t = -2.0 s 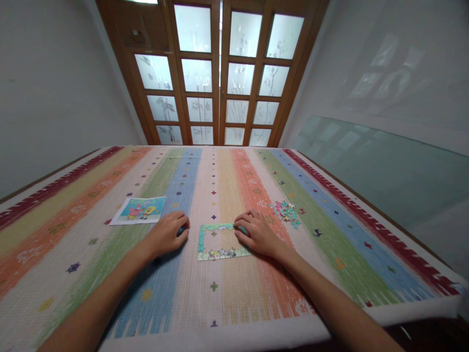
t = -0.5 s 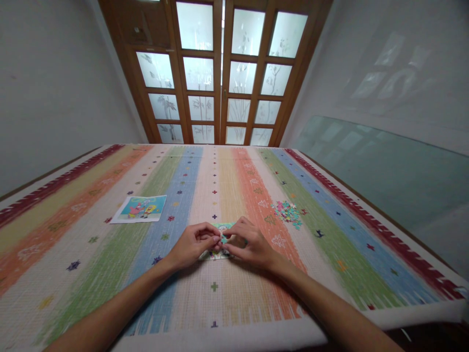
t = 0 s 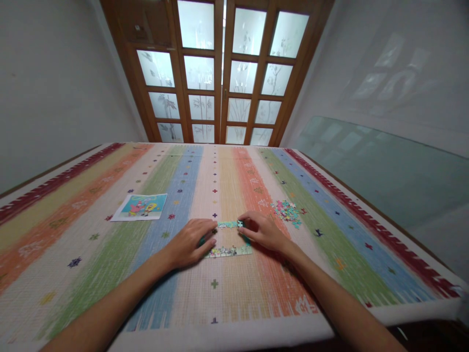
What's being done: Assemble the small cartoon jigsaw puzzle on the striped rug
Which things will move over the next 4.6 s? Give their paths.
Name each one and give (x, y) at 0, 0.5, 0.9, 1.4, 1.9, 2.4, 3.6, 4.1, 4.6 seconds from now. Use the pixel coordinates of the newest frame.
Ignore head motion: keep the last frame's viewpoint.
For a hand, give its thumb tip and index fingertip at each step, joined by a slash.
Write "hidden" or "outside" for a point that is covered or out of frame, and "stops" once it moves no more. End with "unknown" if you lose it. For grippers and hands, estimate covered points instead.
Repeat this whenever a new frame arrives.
left hand: (213, 242)/(219, 229) (215, 252)/(221, 232) (215, 253)/(221, 232) (215, 252)/(220, 232) (215, 253)/(220, 231) (215, 253)/(221, 231) (199, 251)/(206, 221) (201, 252)/(208, 222) (204, 252)/(209, 222)
right hand: (241, 230)/(239, 224) (241, 229)/(239, 225) (240, 228)/(238, 226) (244, 225)/(241, 225) (244, 225)/(243, 227) (242, 224)/(240, 226) (248, 250)/(238, 224) (238, 249)/(234, 228) (236, 249)/(233, 228)

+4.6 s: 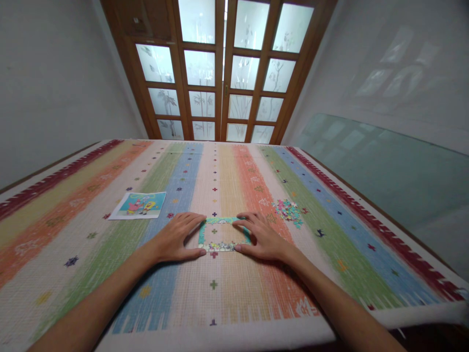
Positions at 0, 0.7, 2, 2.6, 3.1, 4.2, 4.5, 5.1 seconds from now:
left hand: (203, 251)/(209, 221) (201, 251)/(208, 221) (202, 247)/(207, 221) (202, 249)/(207, 221) (202, 248)/(207, 220) (201, 248)/(207, 220) (202, 246)/(207, 221) (200, 241)/(204, 219)
right hand: (236, 248)/(233, 228) (249, 250)/(238, 220) (246, 232)/(243, 230) (247, 249)/(240, 225) (247, 249)/(239, 224) (247, 245)/(240, 227) (247, 246)/(240, 227) (248, 243)/(240, 222)

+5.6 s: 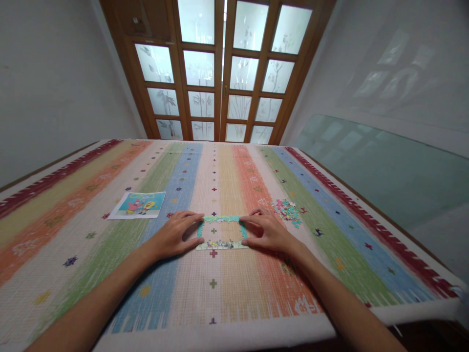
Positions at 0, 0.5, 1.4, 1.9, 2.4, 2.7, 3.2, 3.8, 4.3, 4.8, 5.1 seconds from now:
left hand: (201, 239)/(204, 219) (203, 242)/(206, 220) (200, 241)/(204, 219) (197, 243)/(202, 216) (197, 243)/(202, 217) (197, 243)/(202, 217) (197, 243)/(202, 218) (197, 239)/(201, 217) (196, 229)/(199, 216) (199, 243)/(204, 217) (200, 249)/(207, 218)
right hand: (244, 242)/(239, 222) (243, 244)/(237, 222) (244, 245)/(238, 223) (248, 243)/(240, 227) (247, 243)/(239, 224) (248, 243)/(240, 225) (249, 243)/(241, 226) (246, 245)/(240, 226) (247, 236)/(242, 222) (269, 207)/(269, 204) (271, 207)/(269, 208)

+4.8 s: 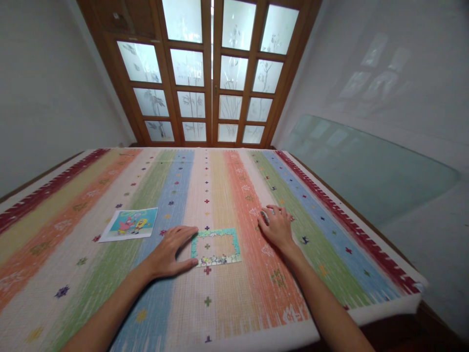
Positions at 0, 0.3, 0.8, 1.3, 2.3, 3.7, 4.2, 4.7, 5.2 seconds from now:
small multicolored puzzle piece: hidden hidden (261, 216) (260, 216) (210, 238) (213, 239) (213, 239) hidden hidden
left hand: (194, 259)/(198, 232) (195, 266)/(200, 234) (196, 267)/(201, 234) (196, 268)/(201, 234) (201, 239)/(205, 234) (207, 246)/(214, 239) stops
right hand: (261, 217)/(260, 214) (262, 217)/(260, 217) (262, 218)/(264, 212) (260, 218)/(261, 219) (214, 239)/(210, 240) (216, 241)/(213, 242) (217, 242)/(213, 241) (269, 227)/(264, 225) (267, 246)/(265, 230)

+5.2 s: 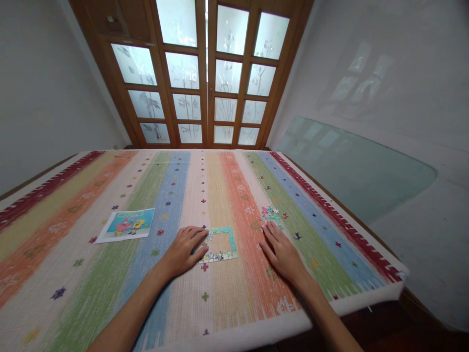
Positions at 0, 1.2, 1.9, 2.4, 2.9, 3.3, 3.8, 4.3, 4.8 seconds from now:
small multicolored puzzle piece: hidden hidden hidden hidden (271, 216) (271, 216) (271, 216) (270, 217) (225, 233)
right hand: (262, 242)/(260, 228) (266, 220)/(267, 208) (282, 213)/(280, 214) (283, 218)/(279, 215) (273, 219)/(269, 216) (272, 220)/(269, 216) (272, 220)/(268, 217) (273, 218)/(272, 218) (226, 236)/(224, 235)

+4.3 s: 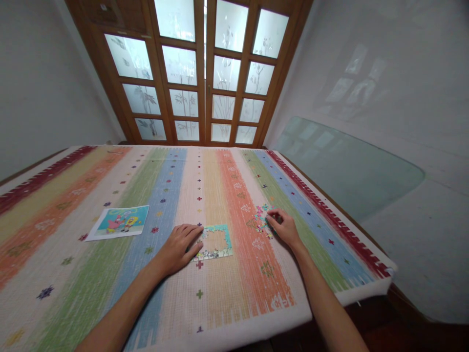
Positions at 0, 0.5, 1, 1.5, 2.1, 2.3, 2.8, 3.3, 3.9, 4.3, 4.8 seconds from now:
small multicolored puzzle piece: (266, 215) (220, 230) (208, 233) stops
small pale patterned puzzle piece: hidden hidden hidden hidden hidden hidden hidden hidden (269, 228) (232, 236) (212, 244)
left hand: (200, 243)/(205, 231) (201, 244)/(205, 236) (201, 244)/(205, 236) (201, 245)/(205, 236) (201, 249)/(205, 237) (202, 252)/(205, 236) stops
right hand: (268, 216)/(267, 216) (221, 234)/(220, 232) (209, 236)/(209, 235) (209, 234)/(208, 235) (236, 230)/(231, 231) (258, 228)/(254, 228) (264, 240)/(259, 238) (272, 234)/(270, 231) (270, 228)/(269, 230) (235, 237)/(229, 235) (213, 247)/(215, 245)

